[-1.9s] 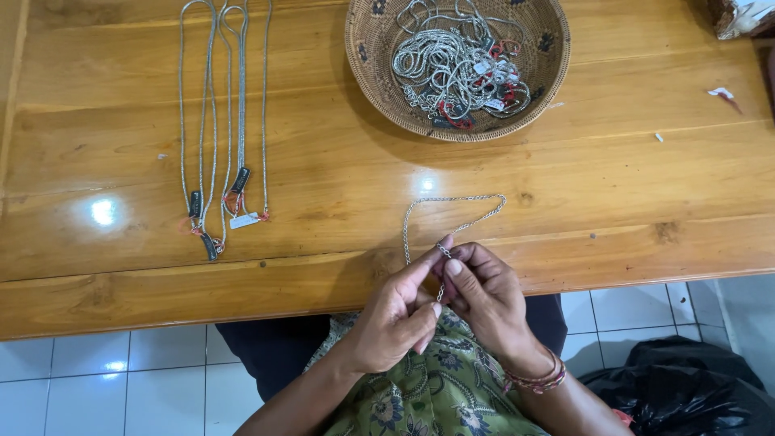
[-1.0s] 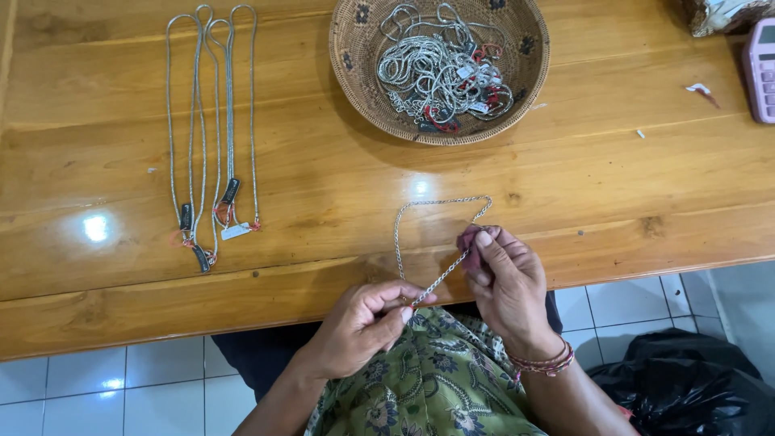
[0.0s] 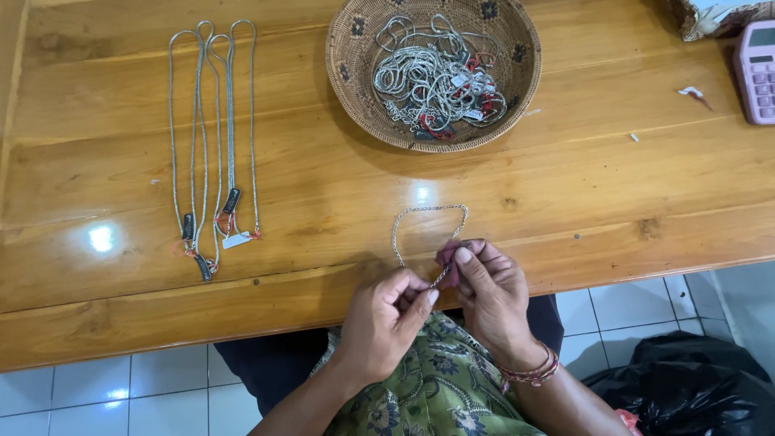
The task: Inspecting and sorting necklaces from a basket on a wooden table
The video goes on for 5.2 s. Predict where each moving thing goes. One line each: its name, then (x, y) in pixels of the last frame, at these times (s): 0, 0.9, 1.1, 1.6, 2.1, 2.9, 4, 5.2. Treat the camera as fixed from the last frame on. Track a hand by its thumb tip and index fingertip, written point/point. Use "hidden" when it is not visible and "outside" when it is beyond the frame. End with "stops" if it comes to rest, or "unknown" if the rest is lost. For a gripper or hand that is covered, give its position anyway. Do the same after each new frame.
silver link chain necklace with tag: (432, 248) (462, 249) (447, 253) (450, 262) (455, 272) (448, 274) (454, 248) (430, 272)
small maroon polishing cloth: (449, 263) (531, 221) (485, 237) (464, 252) (505, 227) (465, 253) (451, 259) (442, 263)
left hand: (436, 294)/(430, 302) (395, 285)/(394, 287) (382, 279)/(384, 265) (448, 278)/(448, 286) (420, 310)/(415, 320) (445, 300)/(440, 311) (444, 277)/(447, 270) (441, 289)/(433, 300)
right hand: (463, 253)/(459, 257) (552, 214)/(540, 229) (505, 230)/(494, 231) (476, 243)/(471, 249) (523, 219)/(512, 218) (480, 244)/(474, 253) (466, 248)/(464, 256) (454, 260)/(447, 260)

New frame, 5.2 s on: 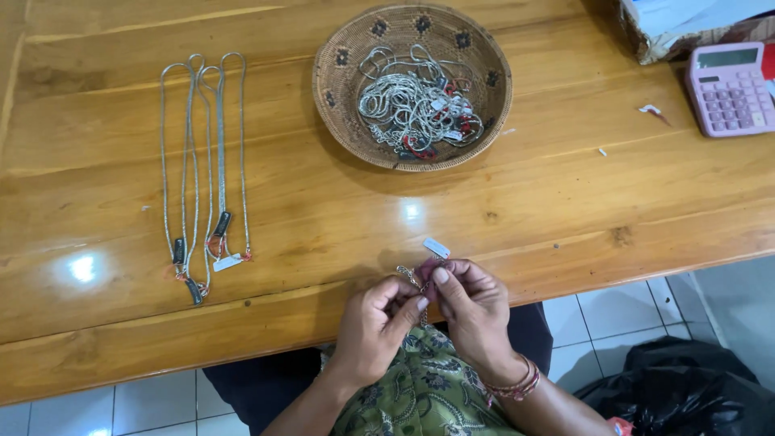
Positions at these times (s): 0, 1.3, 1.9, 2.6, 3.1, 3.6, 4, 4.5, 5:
silver link chain necklace with tag: (418, 285) (415, 284) (399, 275) (395, 286) (390, 279) (371, 261) (327, 286) (321, 281) (335, 282)
small maroon polishing cloth: (429, 275) (419, 314) (435, 274) (399, 278) (400, 279) (376, 313) (353, 345) (344, 269) (335, 242)
left hand: (428, 300)/(421, 311) (411, 273)/(416, 260) (388, 261)/(396, 252) (391, 259)/(397, 261) (377, 247)/(385, 259) (334, 236)/(356, 212) (276, 237)/(319, 170) (232, 261)/(324, 163) (278, 215)/(334, 133)
right hand: (440, 272)/(434, 272) (427, 307)/(421, 307) (443, 284)/(449, 269) (407, 282)/(413, 266) (405, 286)/(410, 275) (402, 308)/(399, 300) (368, 351)/(362, 347) (354, 278)/(354, 270) (353, 257)/(343, 251)

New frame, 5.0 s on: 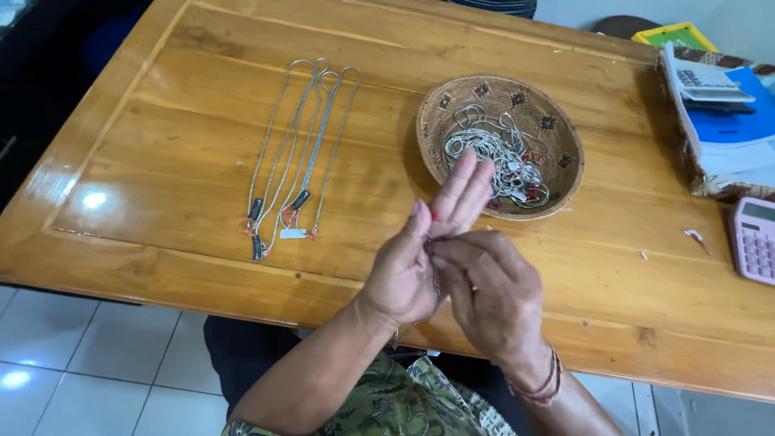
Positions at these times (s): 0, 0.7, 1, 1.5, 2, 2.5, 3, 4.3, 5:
small maroon polishing cloth: (432, 246) (449, 264) (425, 309) (459, 267) (454, 273) (450, 279) (446, 285) (438, 288) hidden
left hand: (419, 205)/(472, 160) (422, 206)/(479, 161) (415, 203)/(466, 158) (398, 205)/(486, 174) (393, 234)/(482, 185) (384, 215)/(484, 193) (432, 220)/(471, 185) (429, 223)/(468, 185) (395, 239)/(471, 186)
right hand: (442, 264)/(438, 256) (451, 275)/(446, 274) (438, 309)/(425, 306) (463, 286)/(453, 274) (444, 264)/(452, 257) (472, 238)/(468, 219) (455, 286)/(447, 284) (446, 290)/(438, 292) (447, 268)/(442, 261)

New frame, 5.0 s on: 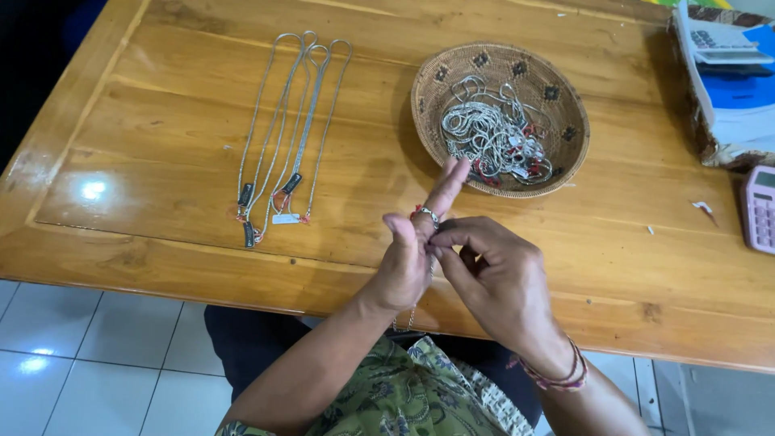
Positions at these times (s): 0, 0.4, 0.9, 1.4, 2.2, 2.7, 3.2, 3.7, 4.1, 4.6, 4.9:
silver link chain necklace with tag: (430, 257) (431, 253) (424, 245) (427, 257) (411, 244) (407, 246) (410, 237) (425, 263) (436, 266) (446, 290) (455, 294)
small maroon polishing cloth: hidden hidden hidden (433, 230) (421, 274) (435, 288) (455, 246) hidden hidden hidden hidden
left hand: (385, 221)/(468, 162) (369, 230)/(464, 168) (355, 203)/(465, 168) (419, 199)/(465, 162) (402, 191)/(449, 150) (390, 188)/(435, 146) (354, 183)/(449, 161) (368, 203)/(477, 227) (376, 208)/(503, 236) (384, 225)/(535, 302) (400, 230)/(552, 302)
right hand: (443, 249)/(437, 242) (440, 245)/(435, 231) (451, 215)/(444, 198) (437, 241)/(432, 240) (430, 274)/(423, 269) (439, 296)/(432, 292) (463, 255)/(455, 246) (426, 225)/(427, 227) (441, 238)/(447, 235) (457, 271)/(484, 270) (460, 278)/(487, 266)

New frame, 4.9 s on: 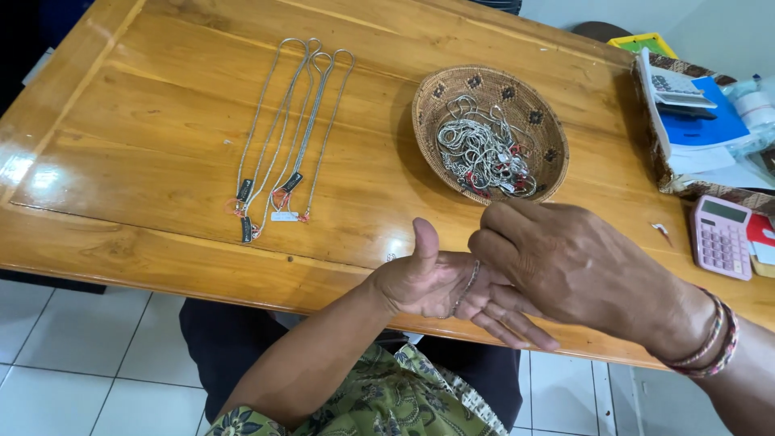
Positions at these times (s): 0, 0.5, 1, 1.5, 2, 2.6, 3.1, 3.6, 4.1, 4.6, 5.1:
silver link chain necklace with tag: (465, 288) (453, 276) (442, 253) (438, 253) (443, 266) (429, 250) (424, 250) (429, 250) (432, 255) (424, 250) (432, 269)
small maroon polishing cloth: hidden (505, 205) (466, 254) (467, 258) (442, 243) (430, 284) (433, 278) (436, 270) (445, 250) (468, 276) (462, 239)
left hand: (417, 226)/(551, 297) (426, 213)/(543, 256) (405, 191)/(508, 193) (387, 195)/(500, 194) (444, 207)/(493, 177) (432, 202)/(476, 162) (429, 202)/(475, 165) (434, 204)/(490, 177) (439, 202)/(491, 173) (403, 190)/(483, 171) (391, 201)/(489, 233)
right hand: (473, 271)/(497, 263) (497, 215)/(488, 199) (476, 258)/(474, 242) (480, 261)/(472, 244) (455, 250)/(449, 241) (441, 287)/(435, 274) (446, 283)/(438, 273) (444, 278)/(439, 264) (452, 258)/(448, 249) (486, 272)/(458, 275) (435, 228)/(437, 226)

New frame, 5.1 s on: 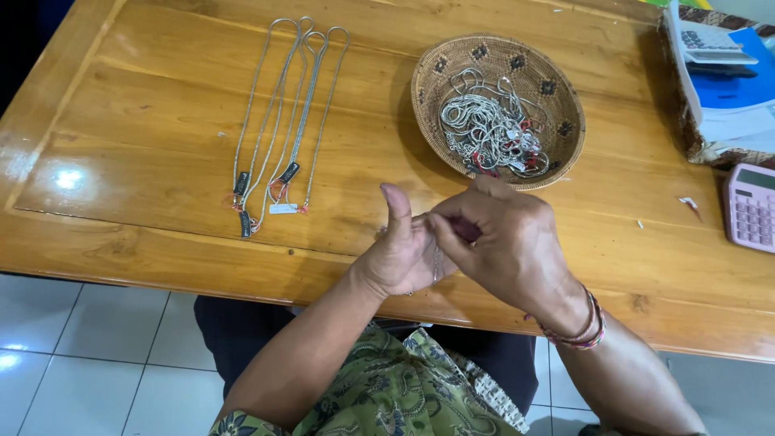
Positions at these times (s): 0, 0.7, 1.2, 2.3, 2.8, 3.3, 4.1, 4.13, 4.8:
silver link chain necklace with tag: (435, 260) (431, 244) (425, 234) (428, 243) (428, 245) (432, 250) (418, 233) (418, 234) (418, 227)
small maroon polishing cloth: (465, 229) (448, 214) (436, 202) (432, 221) (429, 231) (432, 226) (427, 261) (428, 256) (422, 248)
left hand: (389, 190)/(495, 220) (408, 188)/(496, 189) (398, 184)/(477, 155) (407, 179)/(484, 161) (420, 180)/(479, 151) (422, 182)/(479, 152) (405, 179)/(447, 136) (406, 179)/(449, 136) (409, 175)/(459, 134)
right hand: (436, 217)/(438, 215) (483, 176)/(465, 173) (436, 216)/(449, 208) (452, 222)/(448, 221) (445, 238)/(435, 231) (441, 228)/(432, 221) (436, 261)/(429, 260) (439, 257)/(432, 256) (430, 256)/(424, 249)

